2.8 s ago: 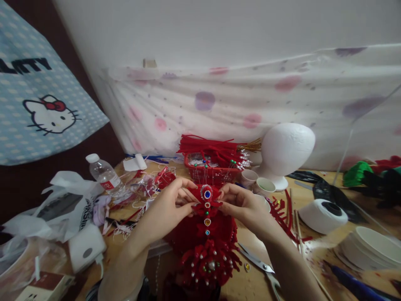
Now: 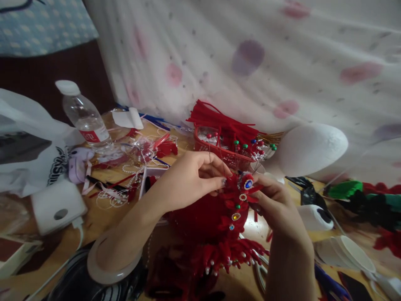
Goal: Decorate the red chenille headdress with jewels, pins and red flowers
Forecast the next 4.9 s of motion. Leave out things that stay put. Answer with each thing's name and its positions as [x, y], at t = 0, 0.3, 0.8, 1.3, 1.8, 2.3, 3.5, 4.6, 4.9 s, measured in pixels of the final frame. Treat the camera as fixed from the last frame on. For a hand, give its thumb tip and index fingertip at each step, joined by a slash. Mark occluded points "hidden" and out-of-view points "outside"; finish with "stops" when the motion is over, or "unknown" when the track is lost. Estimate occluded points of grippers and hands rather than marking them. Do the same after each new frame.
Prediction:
long pin with green bead head: hidden hidden [263, 167] [272, 165] [337, 207] [255, 254] [247, 250] stops
long pin with red bead head: hidden hidden hidden [216, 163] [199, 204] outside outside outside outside
left hand: [226, 181]/[231, 176] [225, 183]/[231, 179] [223, 182]/[224, 181] [218, 175]/[217, 172] [203, 188]/[189, 189] outside outside outside outside
right hand: [244, 188]/[242, 191] [245, 188]/[244, 192] [243, 197]/[241, 200] [254, 177]/[257, 191] [337, 206]/[333, 236] [258, 258]/[257, 279] outside outside outside

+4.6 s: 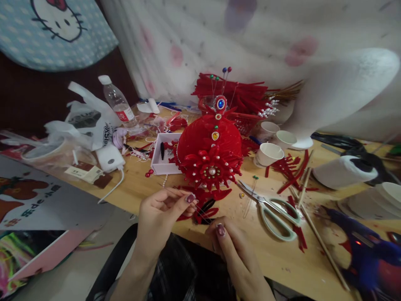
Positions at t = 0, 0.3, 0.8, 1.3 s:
left hand: [194, 192]/[188, 196] [194, 198]/[190, 204] [197, 197]/[195, 200] [197, 203]/[196, 207]
right hand: [218, 227]/[212, 245] [214, 230]/[213, 251] [208, 229]/[206, 244] [206, 227]/[215, 251]

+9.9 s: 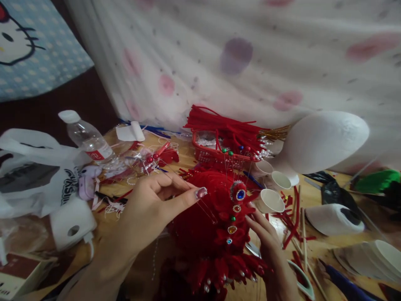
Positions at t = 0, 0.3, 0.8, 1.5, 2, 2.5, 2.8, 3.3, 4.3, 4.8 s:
long pin with red bead head: [202, 201] [202, 200] [202, 198] [203, 169] [211, 173] [211, 169] [213, 171] [231, 179] [220, 173] [217, 174]
left hand: [202, 190]/[196, 193] [204, 190]/[198, 194] [205, 190]/[200, 195] [217, 193]/[215, 196] [220, 199]/[219, 200] [220, 200]/[218, 201] [223, 199]/[220, 200] [224, 201]/[221, 201] [223, 198]/[220, 201] [222, 197]/[220, 204]
right hand: [244, 231]/[236, 215] [243, 238]/[238, 218] [240, 242]/[238, 220] [234, 255]/[240, 220] [240, 244]/[237, 219] [236, 264]/[240, 220] [229, 268]/[242, 220] [232, 265]/[246, 224] unknown

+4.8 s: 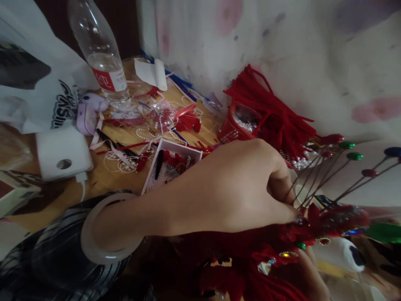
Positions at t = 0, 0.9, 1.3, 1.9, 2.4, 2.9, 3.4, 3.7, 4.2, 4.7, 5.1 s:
red chenille ornament with row of jewels: [310, 242] [299, 237] [287, 232] [276, 227] [274, 222] [273, 221] [275, 222] [273, 221] [276, 222] [279, 225] [276, 222]
left hand: [297, 212]/[295, 222] [294, 213]/[286, 216] [289, 212]/[287, 214] [278, 208]/[279, 209] [279, 207]/[281, 205] [279, 209]/[267, 202] [282, 214]/[278, 208] [279, 212]/[277, 208] [282, 216]/[274, 207] [282, 215]/[274, 207] [274, 217]/[263, 204]

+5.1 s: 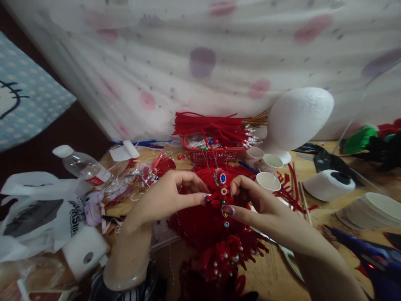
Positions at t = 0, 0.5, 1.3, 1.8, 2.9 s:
right hand: [223, 205]/[231, 201] [224, 206]/[231, 200] [224, 206]/[232, 199] [223, 207]/[231, 199] [228, 173]/[227, 170]

